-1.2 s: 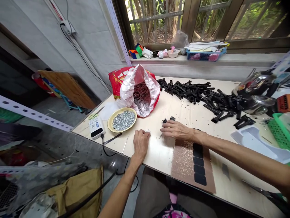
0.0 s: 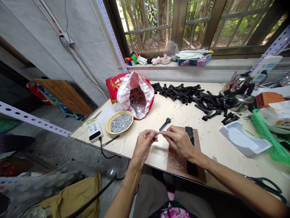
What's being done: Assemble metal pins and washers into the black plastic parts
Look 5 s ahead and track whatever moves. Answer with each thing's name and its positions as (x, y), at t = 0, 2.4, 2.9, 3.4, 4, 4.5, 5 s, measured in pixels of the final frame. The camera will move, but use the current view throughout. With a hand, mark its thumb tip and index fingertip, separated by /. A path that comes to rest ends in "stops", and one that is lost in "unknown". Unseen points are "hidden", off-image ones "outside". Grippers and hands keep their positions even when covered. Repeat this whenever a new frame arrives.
black plastic part with metal pin: (174, 137) hidden (236, 154) outside hidden hidden hidden
left hand: (156, 133)/(156, 134) (176, 144)/(174, 137) (175, 143)/(173, 136) (177, 145)/(175, 137) (178, 144)/(175, 136) (164, 145)/(166, 139) (145, 138)/(147, 138)

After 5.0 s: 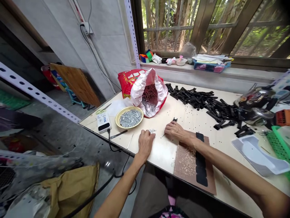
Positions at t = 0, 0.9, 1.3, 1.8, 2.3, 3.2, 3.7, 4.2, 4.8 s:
black plastic part with metal pin: (179, 129) (187, 140) (211, 150) (216, 153) (214, 159) (227, 150) (222, 157) (226, 155) hidden
left hand: (154, 137)/(155, 137) (167, 137)/(167, 136) (176, 142)/(176, 140) (182, 144)/(181, 145) (187, 147)/(184, 149) (193, 152)/(192, 143) (191, 151)/(190, 142) stops

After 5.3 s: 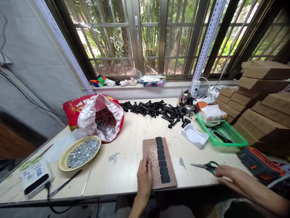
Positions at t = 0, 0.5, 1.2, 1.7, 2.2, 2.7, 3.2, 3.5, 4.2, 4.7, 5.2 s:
bunch of black plastic parts: hidden hidden (109, 173) (128, 144) (136, 142) (136, 139) (130, 142) (131, 144) (123, 148) (103, 165) (94, 167)
left hand: (151, 162)/(149, 153) (149, 164)/(149, 155) (116, 167)/(117, 167) (133, 141)/(133, 138) (137, 138)/(140, 136) (143, 136)/(142, 134) (137, 138)/(136, 135) (136, 140)/(136, 137) (132, 144)/(131, 142) (113, 159)/(114, 161) (104, 161)/(103, 161)

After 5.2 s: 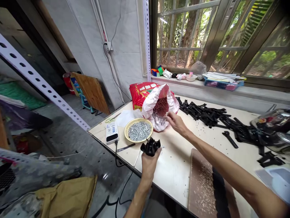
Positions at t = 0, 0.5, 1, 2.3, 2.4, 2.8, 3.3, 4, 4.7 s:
bunch of black plastic parts: (150, 148) (159, 146) (168, 153) (158, 146) (159, 145) (163, 141) (161, 145) (171, 151) (155, 144)
thin metal pin: (166, 116) (185, 137) hidden hidden hidden hidden hidden hidden hidden
thin metal pin: hidden hidden hidden (171, 117) (173, 119) (180, 135) (174, 131) (173, 138) hidden
left hand: (161, 148)/(157, 146) (169, 148)/(164, 146) (173, 155)/(169, 151) (168, 147)/(163, 144) (168, 147)/(163, 143) (172, 145)/(169, 144) (172, 148)/(168, 146) (179, 152)/(174, 148) (165, 145)/(164, 146)
right hand: (166, 119)/(164, 120) (185, 135)/(179, 134) (180, 152)/(174, 149) (171, 119)/(169, 118) (174, 120)/(173, 118) (181, 134)/(179, 133) (179, 132)/(176, 130) (188, 137)/(183, 130) (158, 118)/(161, 124)

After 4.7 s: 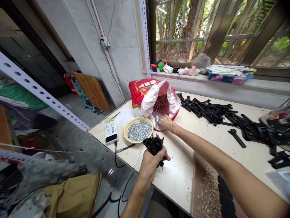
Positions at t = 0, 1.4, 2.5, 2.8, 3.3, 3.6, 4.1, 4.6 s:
bunch of black plastic parts: (155, 147) (162, 148) (158, 150) (152, 150) (157, 150) (162, 146) (180, 152) (179, 146)
thin metal pin: hidden hidden hidden hidden (175, 138) (186, 126) (188, 139) hidden
left hand: (165, 148)/(164, 148) (170, 153)/(166, 149) (163, 151)/(158, 149) (162, 150)/(157, 149) (169, 152)/(164, 151) (172, 150)/(168, 152) (189, 159)/(183, 152) (191, 152)/(181, 143)
right hand: (158, 118)/(161, 124) (173, 143)/(172, 143) (158, 124)/(159, 125) (162, 124)/(162, 123) (183, 142)/(180, 142) (187, 130)/(184, 124) (187, 145)/(187, 134) (210, 147)/(201, 135)

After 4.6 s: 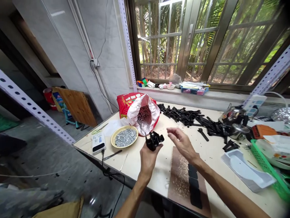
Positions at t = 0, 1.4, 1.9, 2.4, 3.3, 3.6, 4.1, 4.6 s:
bunch of black plastic parts: (154, 141) (168, 138) (163, 143) (150, 142) (149, 137) (148, 141) (153, 146) (160, 141)
black plastic part with metal pin: hidden hidden hidden (184, 140) (180, 135) (181, 139) (169, 141) (164, 141)
left hand: (161, 143)/(156, 139) (171, 142)/(167, 136) (170, 145)/(168, 141) (159, 137)/(155, 138) (159, 137)/(156, 141) (157, 140)/(154, 142) (160, 142)/(158, 145) (166, 140)/(164, 141)
right hand: (168, 135)/(165, 130) (173, 137)/(169, 135) (167, 148)/(165, 149) (180, 139)/(178, 134) (173, 137)/(172, 137) (175, 141)/(174, 140) (166, 142)/(166, 146) (165, 142)/(164, 139)

